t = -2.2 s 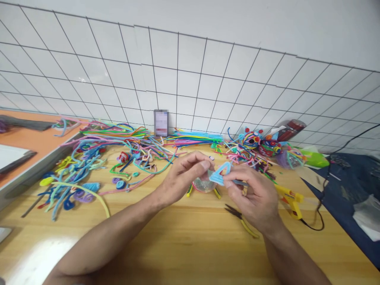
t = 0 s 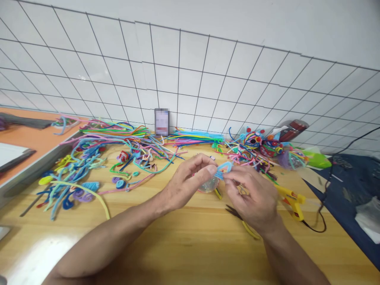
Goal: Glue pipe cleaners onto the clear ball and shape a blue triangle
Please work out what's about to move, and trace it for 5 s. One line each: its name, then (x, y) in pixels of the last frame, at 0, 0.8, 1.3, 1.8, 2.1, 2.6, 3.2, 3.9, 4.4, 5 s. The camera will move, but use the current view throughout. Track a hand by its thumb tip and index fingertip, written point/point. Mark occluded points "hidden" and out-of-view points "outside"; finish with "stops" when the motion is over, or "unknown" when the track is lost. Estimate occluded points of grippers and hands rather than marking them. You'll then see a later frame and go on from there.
left hand: (218, 167)/(215, 171) (218, 184)/(221, 178) (221, 187)/(221, 177) (222, 189)/(222, 176) (222, 185)/(221, 178) (221, 187)/(220, 180) (224, 186)/(220, 180) (223, 184)/(219, 182) stops

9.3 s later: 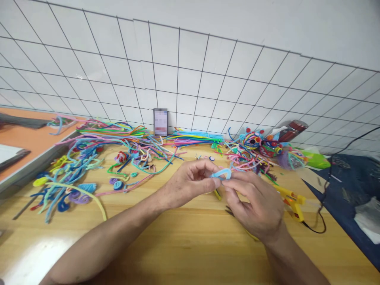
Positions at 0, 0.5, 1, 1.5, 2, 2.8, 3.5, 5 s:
light blue pipe cleaner triangle: (221, 174) (221, 174) (222, 173) (222, 173) (224, 172) (222, 172) (223, 170) (219, 164)
left hand: (226, 183)/(218, 182) (225, 182)/(220, 179) (226, 182)/(220, 180) (227, 180)/(216, 178) (227, 181)/(219, 179) (225, 177)/(219, 179) (221, 173)/(219, 177) (223, 168)/(214, 176)
right hand: (228, 182)/(223, 184) (229, 182)/(223, 184) (228, 182)/(222, 184) (229, 181)/(223, 183) (231, 180)/(227, 183) (229, 180)/(222, 181) (227, 178)/(224, 179) (222, 172)/(221, 176)

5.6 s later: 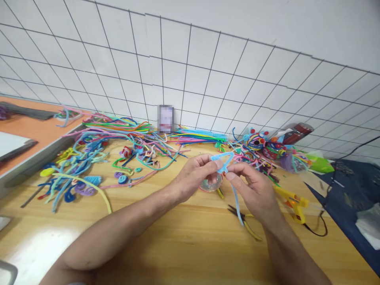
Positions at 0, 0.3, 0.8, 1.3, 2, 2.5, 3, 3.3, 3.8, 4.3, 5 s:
light blue pipe cleaner triangle: (223, 162) (225, 162) (228, 166) (236, 181) (237, 190) (235, 189) (236, 187) stops
left hand: (226, 161)/(217, 172) (229, 163)/(218, 173) (232, 168)/(223, 177) (244, 188)/(229, 193) (242, 200)/(228, 198) (236, 198)/(222, 195) (237, 197)/(221, 190) (237, 196)/(226, 185) (239, 195)/(223, 195) stops
right hand: (228, 173)/(225, 175) (228, 173)/(226, 178) (230, 176)/(229, 181) (235, 178)/(232, 178) (234, 177)/(235, 168) (231, 177)/(233, 172) (233, 176)/(236, 169) (232, 174)/(236, 168) (231, 175)/(235, 169) (233, 174)/(237, 167) (233, 172)/(236, 166)

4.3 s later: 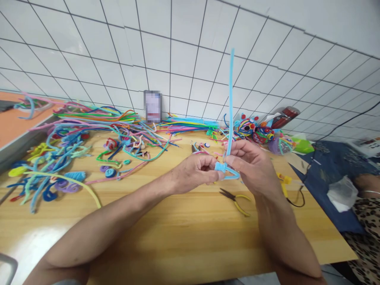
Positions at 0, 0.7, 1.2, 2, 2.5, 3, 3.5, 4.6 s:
light blue pipe cleaner triangle: (226, 169) (225, 169) (224, 171) (217, 163) (213, 154) stops
left hand: (227, 177)/(211, 177) (227, 179)/(213, 179) (225, 175)/(216, 176) (220, 165)/(214, 170) (217, 153)/(209, 160) (221, 153)/(214, 159) (221, 147)/(211, 159) (219, 152)/(214, 160)
right hand: (222, 158)/(227, 151) (223, 156)/(226, 151) (218, 160)/(223, 153) (220, 157)/(222, 160) (218, 161)/(215, 158) (220, 162)/(216, 160) (217, 162)/(210, 159) (213, 160)/(218, 167)

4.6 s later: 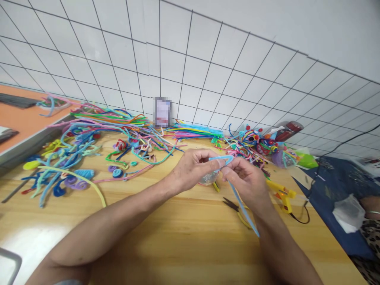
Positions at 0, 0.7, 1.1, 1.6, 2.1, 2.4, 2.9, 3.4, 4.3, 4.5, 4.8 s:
left hand: (229, 161)/(222, 168) (224, 149)/(218, 167) (228, 156)/(218, 166) (225, 155)/(213, 167) (220, 155)/(217, 167) (228, 173)/(219, 172) (228, 171)/(217, 173) (228, 171)/(216, 174) (230, 158)/(221, 163) (229, 158)/(224, 163) (231, 159)/(221, 164)
right hand: (221, 168)/(226, 175) (223, 168)/(225, 172) (222, 168)/(224, 172) (227, 166)/(224, 165) (224, 167)/(225, 165) (224, 168)/(226, 167) (226, 166)/(226, 167) (230, 163)/(232, 164) (223, 170)/(218, 166) stops

